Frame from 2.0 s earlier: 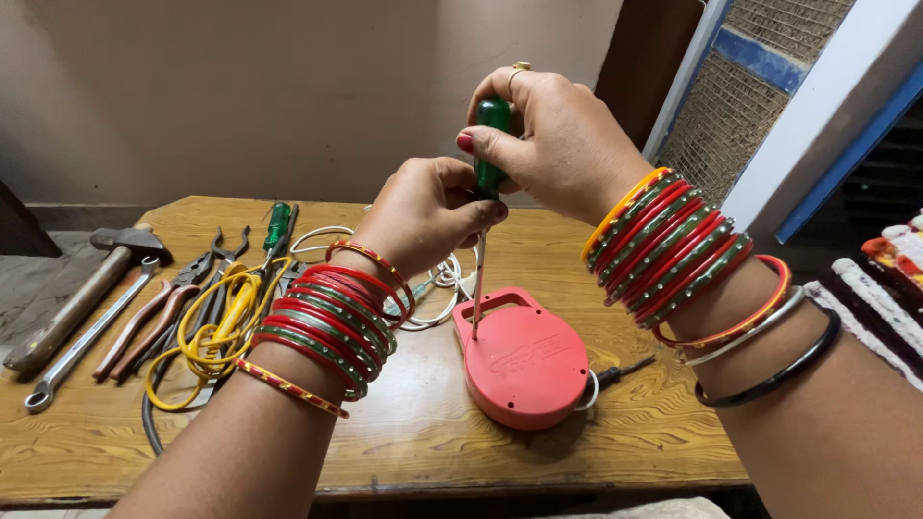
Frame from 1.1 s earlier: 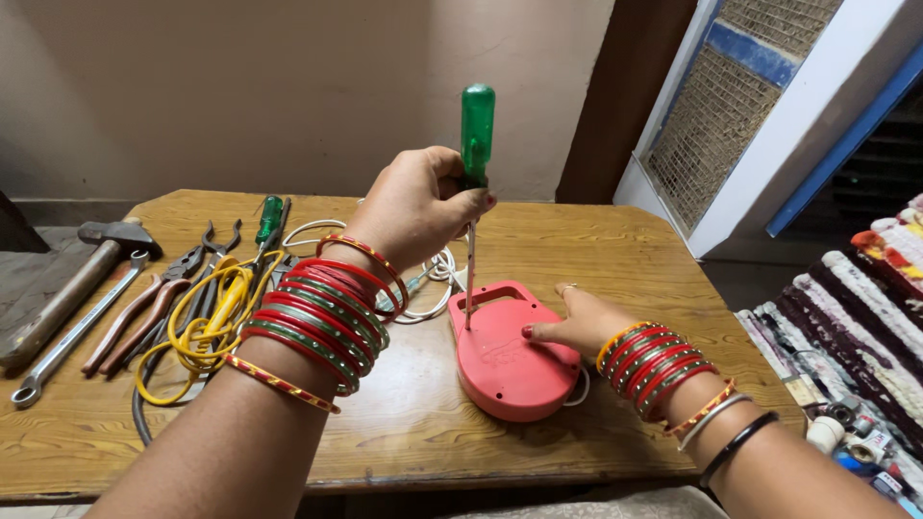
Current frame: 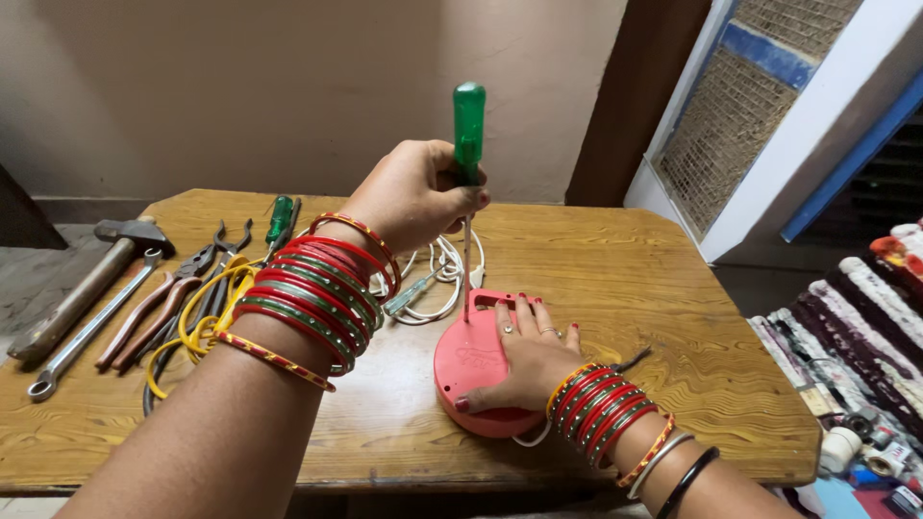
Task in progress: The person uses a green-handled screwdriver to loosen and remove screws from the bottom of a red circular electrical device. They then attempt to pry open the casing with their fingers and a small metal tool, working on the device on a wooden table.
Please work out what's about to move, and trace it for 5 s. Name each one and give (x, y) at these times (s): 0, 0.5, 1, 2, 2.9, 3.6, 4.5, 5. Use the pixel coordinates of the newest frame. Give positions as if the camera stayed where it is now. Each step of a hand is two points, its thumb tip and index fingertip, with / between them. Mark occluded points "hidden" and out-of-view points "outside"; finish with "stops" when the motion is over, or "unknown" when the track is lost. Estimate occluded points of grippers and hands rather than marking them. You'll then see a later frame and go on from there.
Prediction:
left hand: (488, 197)/(481, 197) (506, 196)/(481, 191) (510, 183)/(467, 170) (512, 177)/(470, 178) (509, 172)/(464, 165) (501, 135)/(488, 76) (525, 112)/(476, 85) (495, 107)/(498, 66)

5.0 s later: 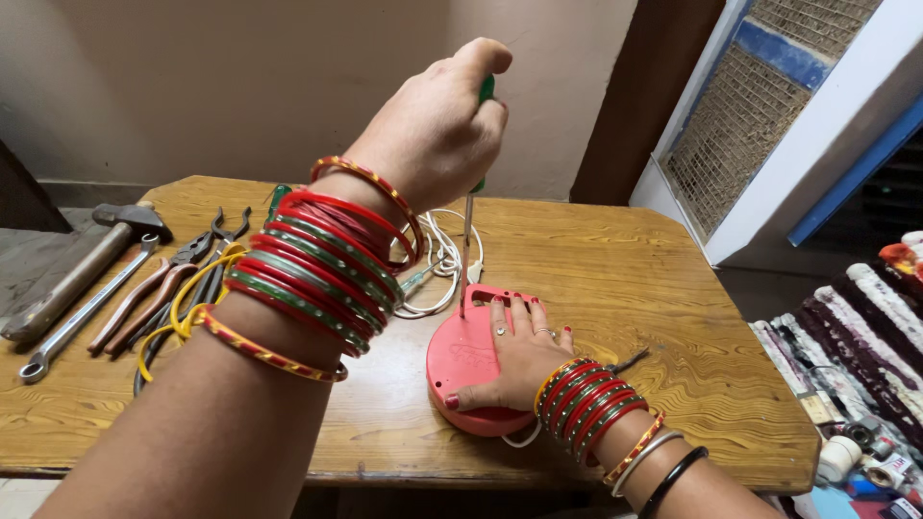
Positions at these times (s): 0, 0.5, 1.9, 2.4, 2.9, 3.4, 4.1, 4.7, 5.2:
long green-handled screwdriver: (470, 193) (469, 191) (467, 192) (469, 194) (474, 196) (466, 193) (449, 195) (355, 114) (353, 115)
red round extension reel: (485, 362) (484, 361) (486, 361) (486, 362) (486, 362) (486, 362) (489, 359) (495, 291) (493, 310)
left hand: (494, 98)/(499, 56) (512, 105)/(467, 72) (494, 101)/(486, 57) (514, 111)/(452, 84) (508, 128)/(486, 83) (516, 99)/(452, 86) (472, 98)/(431, 75) outside/(319, 30) outside
right hand: (451, 406)/(502, 300) (451, 405)/(501, 299) (452, 403)/(502, 300) (453, 403)/(501, 300) (453, 403)/(503, 300) (451, 405)/(501, 300) (510, 316)/(530, 323) (541, 246)/(552, 249) (544, 264)/(552, 265)

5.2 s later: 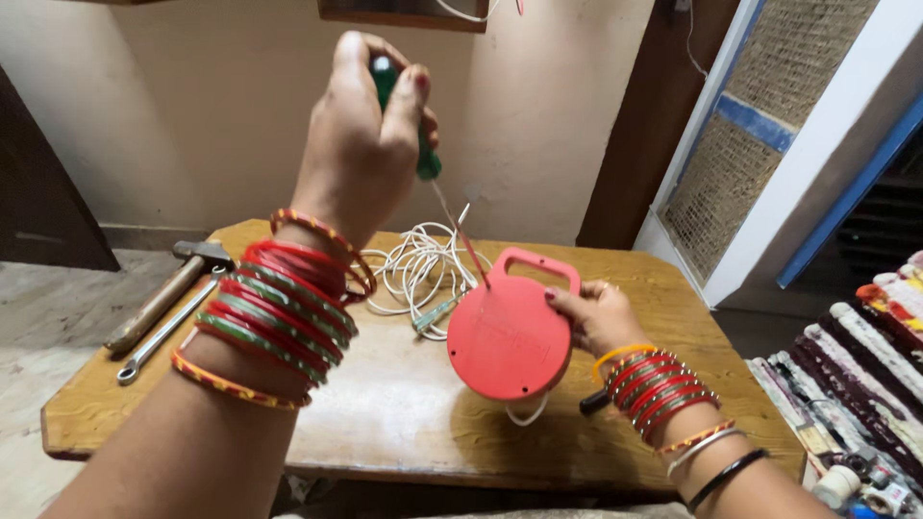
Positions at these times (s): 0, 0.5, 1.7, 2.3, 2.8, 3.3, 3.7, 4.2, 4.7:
long green-handled screwdriver: (431, 173) (443, 212) (409, 220) (415, 239) (415, 235) (415, 241) (420, 216) (350, 200) (318, 151)
red round extension reel: (512, 330) (515, 354) (495, 358) (488, 371) (491, 371) (491, 370) (489, 367) (460, 352) (445, 325)
white power cord with plug: (425, 272) (425, 272) (425, 272) (425, 272) (425, 272) (425, 272) (425, 272) (425, 272) (442, 244)
left hand: (418, 70)/(402, 68) (440, 127)/(434, 119) (398, 123)/(386, 127) (411, 157)/(398, 155) (420, 199)/(399, 190) (441, 247)/(417, 232) (465, 306)/(439, 287) (446, 282)/(450, 302) (430, 253)/(439, 264)
right hand: (555, 291)/(561, 293) (555, 316)/(562, 317) (541, 317)/(536, 320) (534, 329)/(530, 334) (536, 331)/(534, 335) (533, 330)/(532, 335) (529, 322)/(529, 328) (501, 303)/(499, 307) (469, 356)/(437, 389)

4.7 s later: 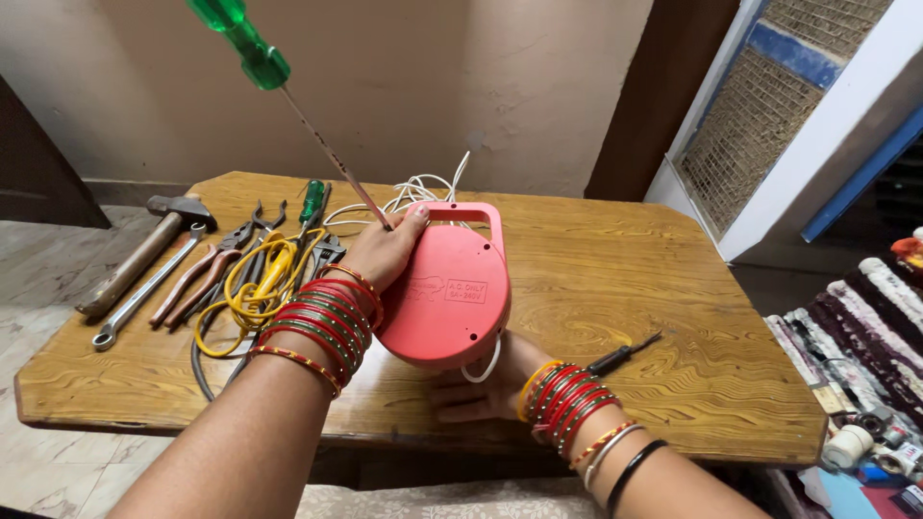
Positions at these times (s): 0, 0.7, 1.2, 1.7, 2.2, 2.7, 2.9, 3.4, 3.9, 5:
long green-handled screwdriver: (278, 84) (341, 140) (431, 191) (403, 180) (411, 169) (443, 168) (442, 171) (442, 171) (451, 178) hidden
red round extension reel: (440, 287) (456, 311) (469, 358) (462, 361) (461, 346) (481, 339) (478, 337) (469, 339) stops
white power cord with plug: (420, 198) (452, 218) (458, 238) (449, 224) (448, 212) (466, 210) stops
left hand: (421, 207)/(434, 219) (419, 248)/(405, 269) (439, 292)/(414, 309) (428, 294)/(402, 312) (429, 279)/(406, 300) (458, 278)/(426, 296) (449, 307)/(408, 290) (369, 185)/(372, 148) (449, 125)/(445, 122) (479, 53)/(490, 66)
right hand: (467, 321)/(432, 356) (614, 249)/(610, 255) (579, 302)/(585, 304) (478, 312)/(468, 268) (490, 291)/(481, 264) (504, 273)/(493, 241) (472, 344)/(471, 267) (415, 347)/(458, 270) (416, 347)/(458, 268) (420, 346)/(436, 287)

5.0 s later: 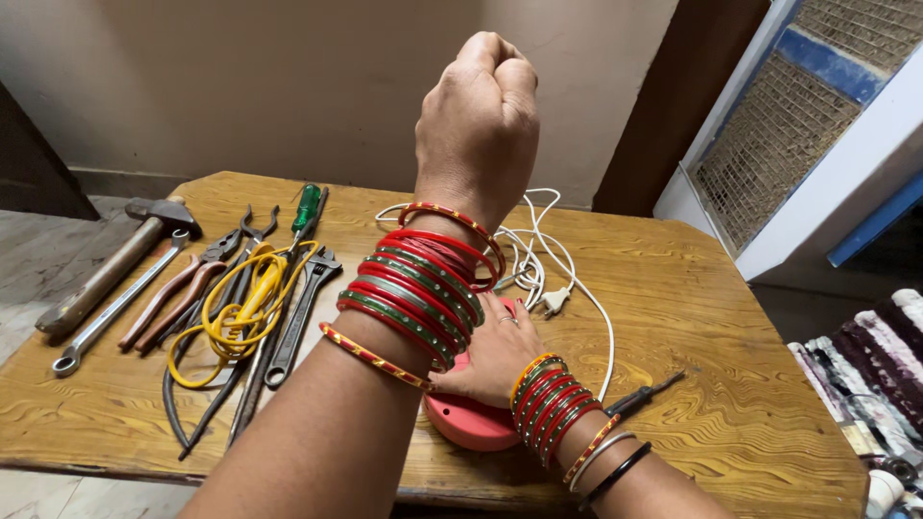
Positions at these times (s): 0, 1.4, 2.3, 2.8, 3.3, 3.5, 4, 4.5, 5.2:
left hand: (508, 60)/(518, 75) (489, 26)/(465, 54) (478, 71)/(501, 77) (481, 96)/(473, 77) (498, 87)/(475, 74) (524, 102)/(512, 63) (511, 126)/(470, 94) (517, 100)/(497, 76) (485, 86)/(443, 83)
right hand: (422, 382)/(442, 312) (422, 385)/(456, 299) (415, 386)/(465, 294) stops

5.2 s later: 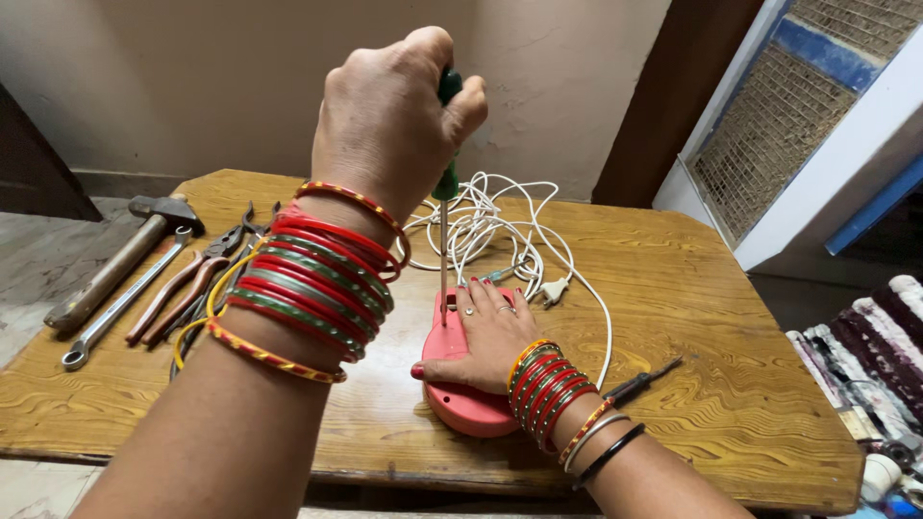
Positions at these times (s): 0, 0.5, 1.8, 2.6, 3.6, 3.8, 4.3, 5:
long green-handled screwdriver: (444, 196) (466, 198) (456, 189) stops
left hand: (482, 80)/(441, 77) (510, 113)/(503, 76) (507, 63)/(498, 78) (498, 70)/(458, 88) (484, 119)/(480, 27) (476, 128)/(482, 60) (482, 108)/(445, 73) (493, 104)/(472, 81)

